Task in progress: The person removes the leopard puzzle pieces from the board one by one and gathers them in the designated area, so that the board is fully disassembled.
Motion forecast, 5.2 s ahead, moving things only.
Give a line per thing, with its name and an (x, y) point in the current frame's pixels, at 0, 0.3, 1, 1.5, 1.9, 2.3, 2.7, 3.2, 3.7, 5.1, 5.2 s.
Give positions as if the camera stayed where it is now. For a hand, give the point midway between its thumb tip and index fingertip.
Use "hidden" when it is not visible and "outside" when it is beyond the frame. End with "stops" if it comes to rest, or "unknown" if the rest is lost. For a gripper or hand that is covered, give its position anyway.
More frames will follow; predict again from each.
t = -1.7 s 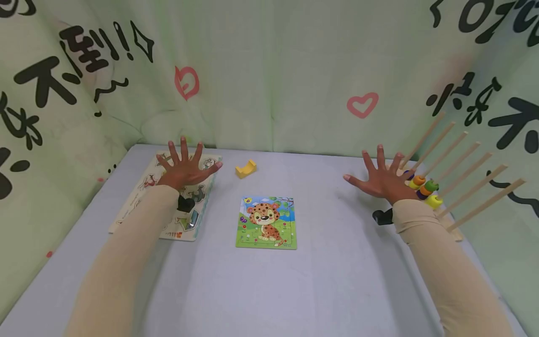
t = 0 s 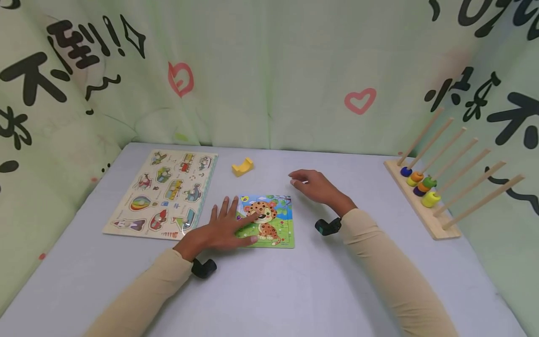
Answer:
puzzle piece with sun and leopard ear: (249, 204) (249, 204) (249, 204) (249, 204) (249, 204) (249, 204) (249, 204) (248, 203) (249, 199) (302, 186) (302, 187)
right hand: (297, 179) (282, 182) (260, 186) (254, 188) (253, 189) (253, 190) (255, 189) (255, 190) (253, 194) (308, 180) (309, 181)

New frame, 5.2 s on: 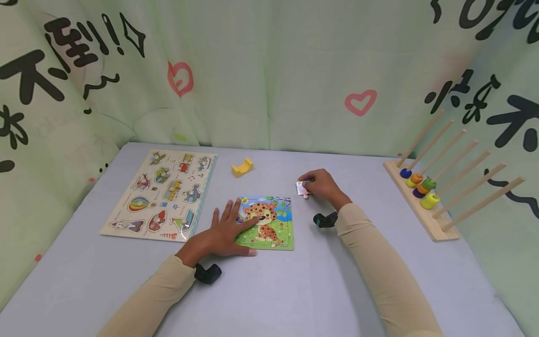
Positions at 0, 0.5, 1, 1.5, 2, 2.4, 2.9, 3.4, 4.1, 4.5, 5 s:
puzzle piece with leopard forehead: (264, 206) (264, 206) (264, 206) (264, 206) (264, 206) (264, 206) (264, 206) (261, 204) (260, 204) (266, 202) (285, 195)
right hand: (309, 182) (309, 184) (297, 177) (275, 184) (264, 196) (261, 199) (259, 197) (262, 194) (265, 198) (270, 193) (289, 186)

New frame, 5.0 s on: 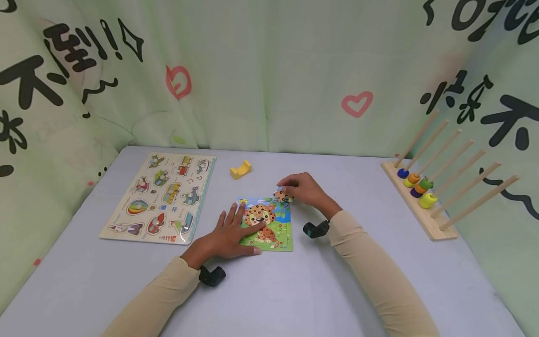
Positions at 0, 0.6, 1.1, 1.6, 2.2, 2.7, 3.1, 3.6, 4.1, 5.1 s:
puzzle piece with leopard forehead: (283, 196) (307, 192) (320, 192) (321, 192) (321, 191) (327, 191) stops
right hand: (287, 187) (312, 184) (326, 183) (326, 184) (324, 186) (323, 174) (304, 179) (289, 186) (281, 190) (280, 191)

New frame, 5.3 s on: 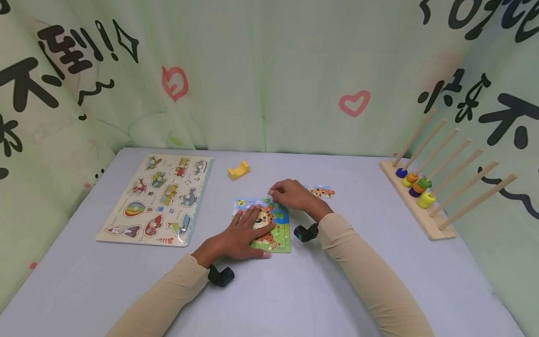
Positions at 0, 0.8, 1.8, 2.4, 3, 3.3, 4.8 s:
puzzle piece with tree and sky: (280, 211) (279, 209) (291, 202) (314, 198) (342, 194) (345, 192) (343, 197)
right hand: (277, 192) (279, 196) (293, 191) (320, 189) (347, 185) (352, 185) (346, 190)

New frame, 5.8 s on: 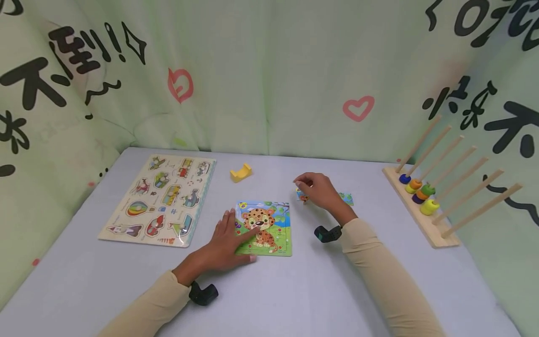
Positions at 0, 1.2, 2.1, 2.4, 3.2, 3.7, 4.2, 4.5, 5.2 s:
green puzzle piece with flowers: (245, 225) (245, 225) (245, 225) (244, 224) (245, 223) (246, 217) (255, 213) (269, 208) (294, 205)
right hand: (303, 182) (254, 205) (251, 213) (250, 216) (250, 214) (251, 203) (259, 200) (271, 197) (298, 197)

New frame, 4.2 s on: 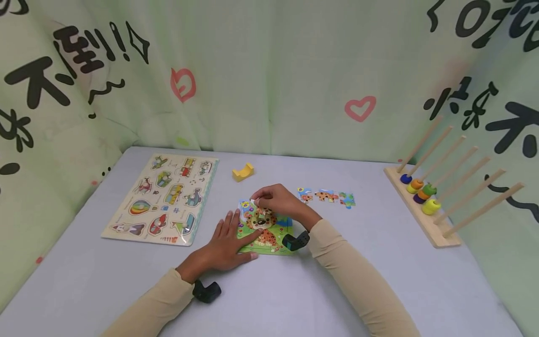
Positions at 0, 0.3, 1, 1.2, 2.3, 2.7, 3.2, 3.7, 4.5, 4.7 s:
green puzzle piece with flowers: (258, 213) (271, 208) (297, 205) (303, 208) (309, 210) (313, 211) stops
right hand: (261, 200) (274, 196) (300, 196) (306, 200) (312, 206) (308, 198) (283, 201) (272, 202) stops

